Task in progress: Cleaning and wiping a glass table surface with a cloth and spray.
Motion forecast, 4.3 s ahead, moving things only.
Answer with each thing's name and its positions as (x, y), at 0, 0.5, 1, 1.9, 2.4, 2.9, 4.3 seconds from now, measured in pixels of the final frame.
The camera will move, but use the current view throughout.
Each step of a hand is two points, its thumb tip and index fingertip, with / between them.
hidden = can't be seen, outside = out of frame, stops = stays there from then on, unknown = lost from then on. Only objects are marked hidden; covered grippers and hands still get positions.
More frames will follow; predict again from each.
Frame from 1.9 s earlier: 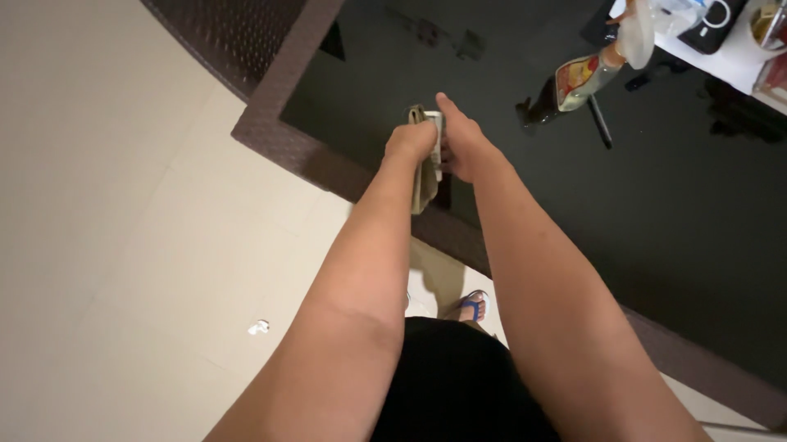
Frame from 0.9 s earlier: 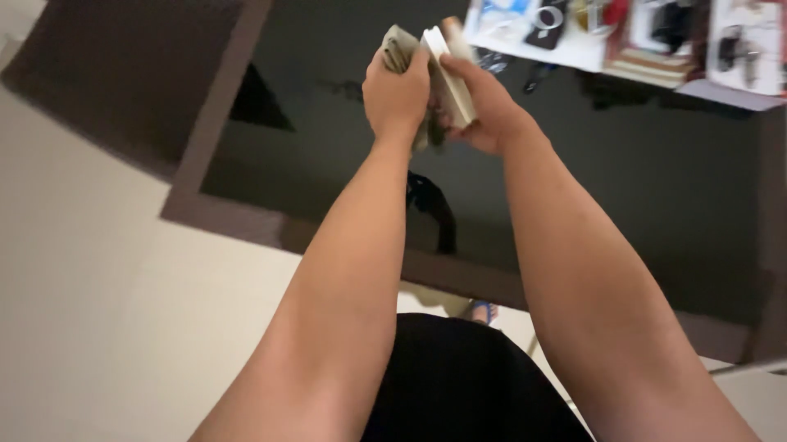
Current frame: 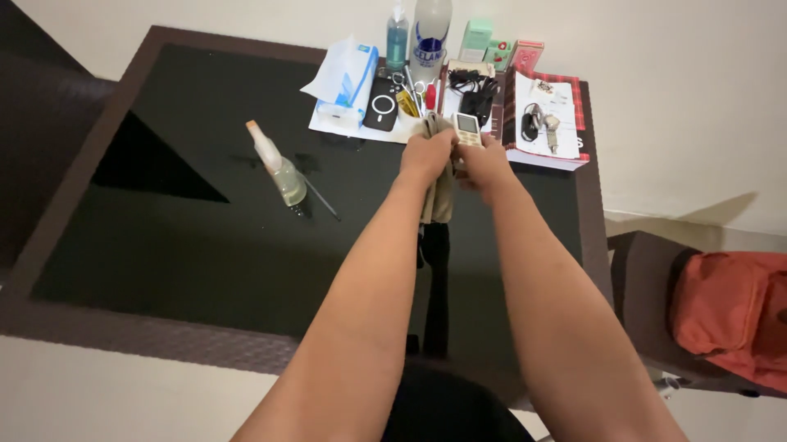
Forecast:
folded beige cloth: (438, 174) (444, 158) (447, 157) (452, 155) (414, 152) (325, 179) (296, 251)
white remote control: (469, 140) (464, 124) (460, 125) stops
left hand: (452, 134)/(443, 145) (456, 123)/(447, 136) (458, 126)/(449, 136) (464, 127)/(456, 133) (417, 120)/(408, 125) (326, 151)/(319, 162) (281, 209)/(279, 228)
right hand: (457, 145)/(461, 139) (453, 138)/(456, 127) (457, 142)/(456, 132) (465, 137)/(471, 140) (433, 133)/(433, 136) (362, 144)/(363, 157) (291, 201)/(293, 207)

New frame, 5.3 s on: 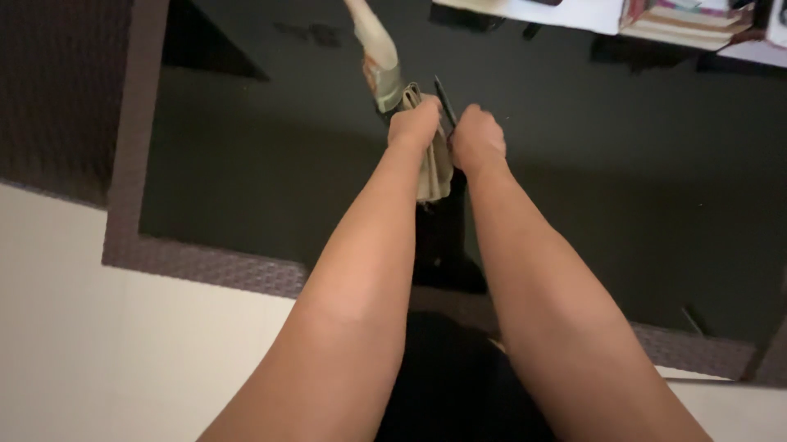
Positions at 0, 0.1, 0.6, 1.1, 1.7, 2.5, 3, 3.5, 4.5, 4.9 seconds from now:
folded beige cloth: (432, 153) (435, 148) (510, 109) (584, 70) (594, 46) (567, 66) (533, 91) (530, 105) (618, 10) (608, 15)
black pen: (445, 104) (453, 101) (535, 70) (573, 75) (573, 75) (573, 75) (573, 75) (558, 75) hidden hidden
left hand: (436, 103)/(433, 119) (442, 99)/(423, 114) (550, 56)/(520, 67) (642, 15)/(608, 17) outside (608, 3)/(568, 13) (557, 38)/(526, 51) (548, 57)/(517, 75) outside outside
right hand: (464, 134)/(472, 119) (454, 134)/(471, 121) (534, 112)/(537, 95) outside outside (642, 28)/(648, 23) (593, 62)/(592, 56) (561, 83)/(558, 76) outside outside

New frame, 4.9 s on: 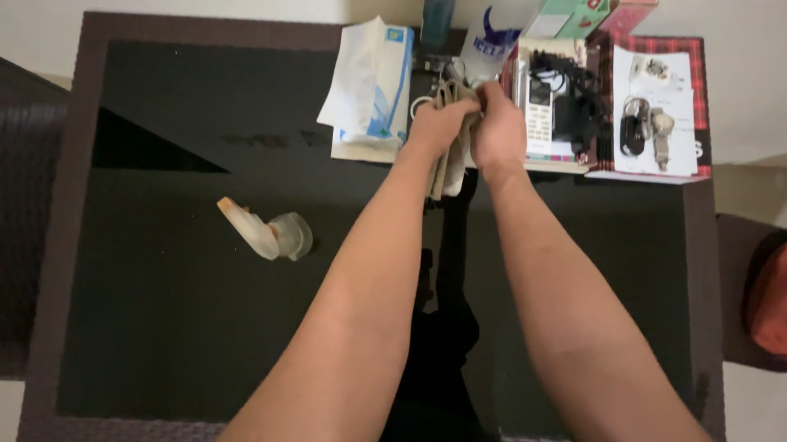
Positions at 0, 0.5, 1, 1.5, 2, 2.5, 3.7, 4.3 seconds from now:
folded beige cloth: (451, 147) (453, 142) (421, 187) (277, 265) (243, 298) (255, 296) (171, 402) (150, 396)
clear spray bottle with orange nozzle: (269, 233) (269, 233) (269, 233) (269, 233) (315, 252) (313, 280) (263, 419) (221, 432)
left hand: (472, 105)/(460, 108) (472, 104)/(461, 107) (438, 139)/(444, 144) (275, 206)/(296, 205) (204, 263)/(216, 249) (218, 264)/(227, 249) (97, 394)/(119, 372) (77, 383)/(98, 363)
right hand: (481, 107)/(478, 97) (490, 113)/(490, 98) (477, 118)/(475, 125) (336, 175)/(344, 170) (304, 240)/(330, 205) (306, 231)/(341, 208) (173, 382)/(208, 355) (125, 388)/(172, 365)

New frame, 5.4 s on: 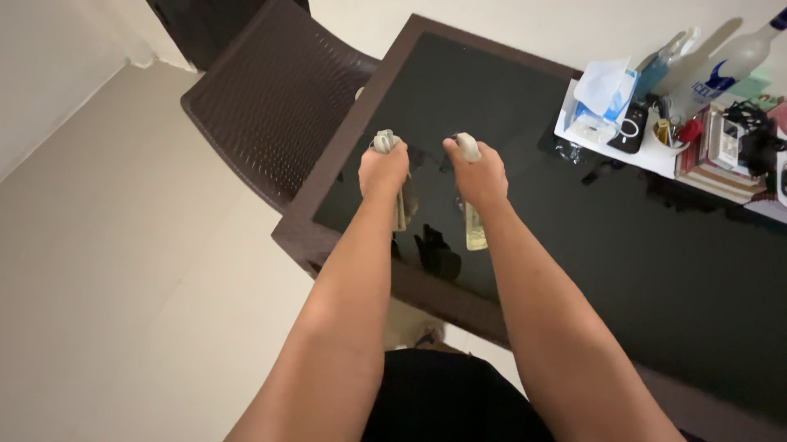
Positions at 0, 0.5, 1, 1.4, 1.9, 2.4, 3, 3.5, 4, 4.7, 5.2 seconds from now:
folded beige cloth: (400, 184) (412, 160) (417, 161) (399, 151) (373, 156) (407, 193) (482, 245) (542, 275) (583, 309) (596, 319) (573, 294)
clear spray bottle with orange nozzle: (472, 194) (483, 173) (489, 168) (459, 174) (409, 195) (425, 253) (503, 332) (580, 381) (637, 422) (670, 436) (647, 407)
left hand: (402, 143)/(391, 148) (417, 116)/(405, 123) (423, 121)/(409, 124) (408, 104)/(397, 109) (384, 113)/(380, 119) (430, 155)/(421, 158) (517, 214)/(504, 214) (584, 245)/(566, 242) (629, 284)/(607, 277) (646, 294)/(626, 290) (621, 264)/(599, 258)
right hand: (447, 142)/(459, 152) (461, 116)/(465, 125) (467, 110)/(472, 123) (441, 117)/(451, 140) (407, 133)/(413, 161) (433, 181)/(433, 210) (518, 255)/(511, 281) (599, 302)/(590, 322) (660, 338)/(643, 369) (722, 361)/(697, 374) (690, 328)/(661, 352)

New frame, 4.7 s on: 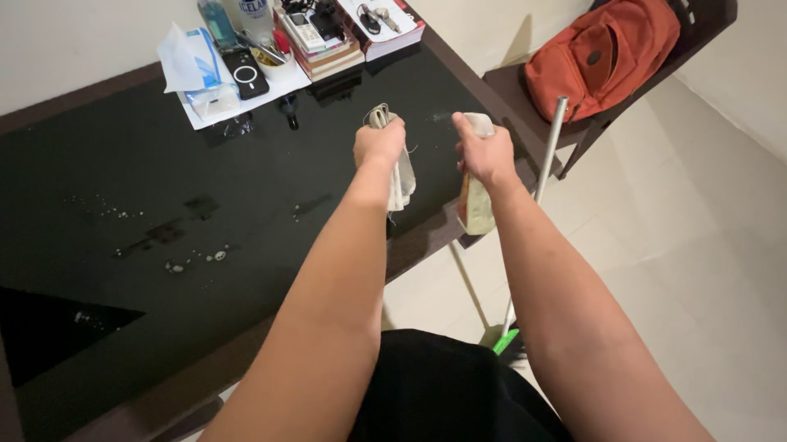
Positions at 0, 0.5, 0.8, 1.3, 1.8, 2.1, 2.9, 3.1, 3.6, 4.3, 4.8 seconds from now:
folded beige cloth: (398, 165) (374, 166) (367, 167) (360, 177) (308, 197) (274, 208) (166, 228) (160, 216) (185, 213) (190, 230) (196, 243)
clear spray bottle with orange nozzle: (476, 176) (453, 176) (450, 185) (435, 215) (376, 216) (330, 236) (180, 188) (171, 163) (184, 146) (198, 153) (198, 153)
left hand: (399, 123)/(392, 132) (372, 120)/(362, 131) (364, 118)/(355, 128) (361, 129)/(350, 139) (301, 149)/(295, 159) (260, 161)/(254, 171) (130, 184)/(131, 198) (120, 173)/(123, 189) (130, 178)/(152, 200) (160, 190)/(170, 203) (164, 222)/(177, 219)
right hand: (455, 115)/(458, 135) (428, 115)/(435, 143) (424, 121)/(430, 141) (396, 158)/(416, 187) (357, 144)/(370, 166) (313, 158)/(327, 178) (212, 161)/(241, 156) (202, 146)/(229, 138) (209, 146)/(226, 137) (224, 188)/(249, 185) (173, 223)/(178, 223)

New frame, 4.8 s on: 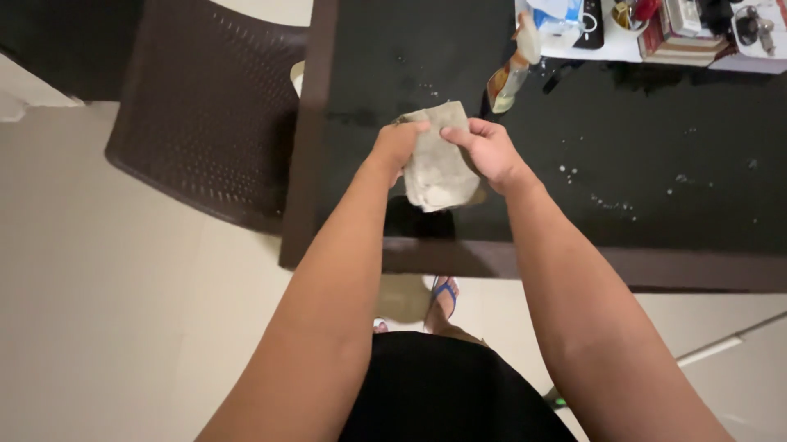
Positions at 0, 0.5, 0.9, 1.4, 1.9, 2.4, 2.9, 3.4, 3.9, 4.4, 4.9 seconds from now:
folded beige cloth: (439, 157) (458, 165) (484, 165) (480, 165) (476, 164) (476, 154) (409, 148) (393, 161) (463, 156) (533, 161) (481, 164)
left hand: (424, 124)/(429, 125) (424, 141)/(425, 141) (424, 166)/(418, 164) (406, 170)/(385, 153) (404, 158)/(383, 144) (413, 164)/(387, 141) (398, 163)/(371, 139) (382, 154)/(356, 139) (432, 156)/(413, 134) stops
right hand: (442, 133)/(441, 133) (460, 152)/(455, 142) (466, 168)/(484, 134) (449, 164)/(473, 128) (451, 179)/(455, 143) (456, 146)/(464, 122) (387, 144)/(390, 117) (375, 180)/(362, 144) (444, 157)/(440, 129) (512, 155)/(519, 131) (460, 163)/(464, 137)

